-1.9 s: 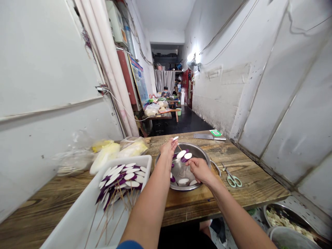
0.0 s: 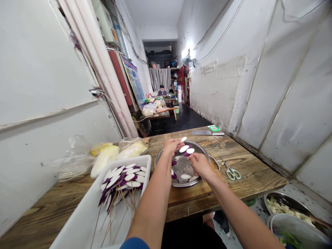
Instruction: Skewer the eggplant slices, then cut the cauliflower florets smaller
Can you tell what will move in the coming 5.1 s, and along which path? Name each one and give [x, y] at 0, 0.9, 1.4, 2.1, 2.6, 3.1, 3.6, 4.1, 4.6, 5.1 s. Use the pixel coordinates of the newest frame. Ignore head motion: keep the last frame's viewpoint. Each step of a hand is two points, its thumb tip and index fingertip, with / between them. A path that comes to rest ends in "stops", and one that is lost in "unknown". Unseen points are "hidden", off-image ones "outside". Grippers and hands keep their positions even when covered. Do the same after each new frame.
purple-skinned eggplant slice: [183, 140] [184, 140] [188, 140] [189, 139] [190, 139] [188, 139] [187, 140] [183, 143] [180, 145] [179, 146]
purple-skinned eggplant slice: hidden hidden hidden [180, 152] [179, 142] [178, 139] [176, 139] [173, 136] [172, 136] [171, 137]
left hand: [182, 139]/[181, 141] [184, 138]/[184, 139] [178, 141]/[176, 142] [184, 158]/[185, 153] [180, 142]/[182, 138] [179, 138]/[181, 136] [179, 138]/[176, 135] [176, 135]/[174, 133] [172, 136]/[171, 136] [171, 136]/[170, 137]
right hand: [190, 157]/[187, 160] [190, 156]/[187, 159] [191, 154]/[189, 157] [192, 153]/[190, 156] [192, 152]/[192, 155] [191, 153]/[190, 156] [190, 154]/[190, 157] [188, 156]/[188, 159] [188, 159]/[186, 162] [188, 159]/[185, 163]

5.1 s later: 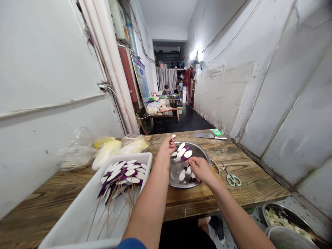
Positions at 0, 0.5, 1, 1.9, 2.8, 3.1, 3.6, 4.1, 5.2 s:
purple-skinned eggplant slice: [173, 137] [173, 137] [173, 137] [175, 138] [176, 140] [177, 139] [179, 140] [183, 142] [180, 141]
left hand: [174, 136]/[173, 136] [173, 136]/[174, 137] [173, 137]/[174, 137] [174, 137]/[175, 137] [177, 138]/[178, 138] [177, 136]/[178, 137] [180, 137]/[179, 139] [184, 140]/[183, 141] [182, 137]/[183, 139]

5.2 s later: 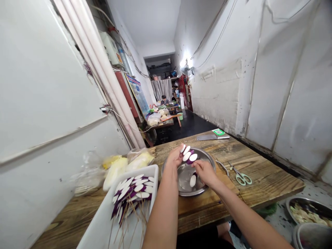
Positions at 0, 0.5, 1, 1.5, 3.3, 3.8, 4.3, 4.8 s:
bamboo skewer with eggplant slices: [190, 158] [195, 153] [198, 152] [200, 150] [203, 148] [195, 153] [194, 158] [194, 160]
purple-skinned eggplant slice: [187, 150] [193, 145] [196, 144] [198, 143] [202, 142] [192, 145] [191, 151] [189, 154]
purple-skinned eggplant slice: [183, 148] [189, 142] [192, 140] [195, 139] [199, 138] [187, 143] [186, 149] [184, 152]
purple-skinned eggplant slice: hidden hidden hidden hidden hidden [187, 153] [180, 143] [180, 144]
left hand: [183, 144]/[185, 145] [176, 142]/[184, 144] unknown
right hand: [195, 164]/[191, 168] [196, 159]/[195, 161] [198, 157]/[197, 159] [200, 156]/[200, 158] [205, 154]/[204, 156] [197, 159]/[197, 162] [198, 166]/[196, 169] [197, 167]/[196, 170]

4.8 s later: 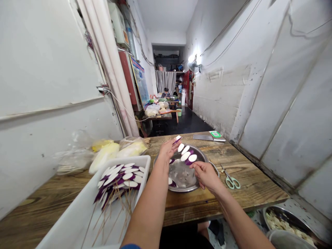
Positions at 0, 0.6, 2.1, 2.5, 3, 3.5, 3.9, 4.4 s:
left hand: [176, 139]/[177, 139] [177, 139]/[177, 139] [175, 141]/[176, 139] [175, 140]/[175, 139] [175, 140]/[176, 139] [178, 141]/[178, 139] [181, 142]/[182, 141] [176, 134]/[184, 139]

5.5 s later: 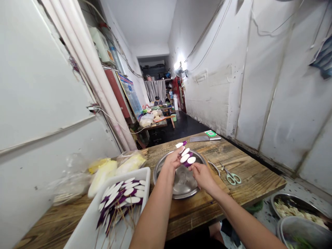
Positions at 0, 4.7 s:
left hand: [184, 147]/[184, 148] [182, 173]/[184, 168]

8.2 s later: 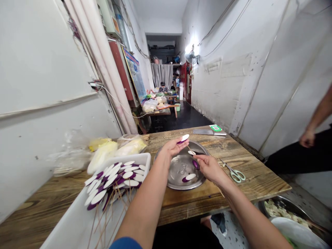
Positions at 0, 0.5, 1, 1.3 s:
thin bamboo skewer: [201, 165] [202, 167] [207, 162] [210, 159]
purple-skinned eggplant slice: [184, 139] [188, 141] [200, 143] [205, 143]
left hand: [182, 139]/[185, 136] [186, 140]/[190, 138] [194, 141]/[194, 143] [194, 157]/[197, 154]

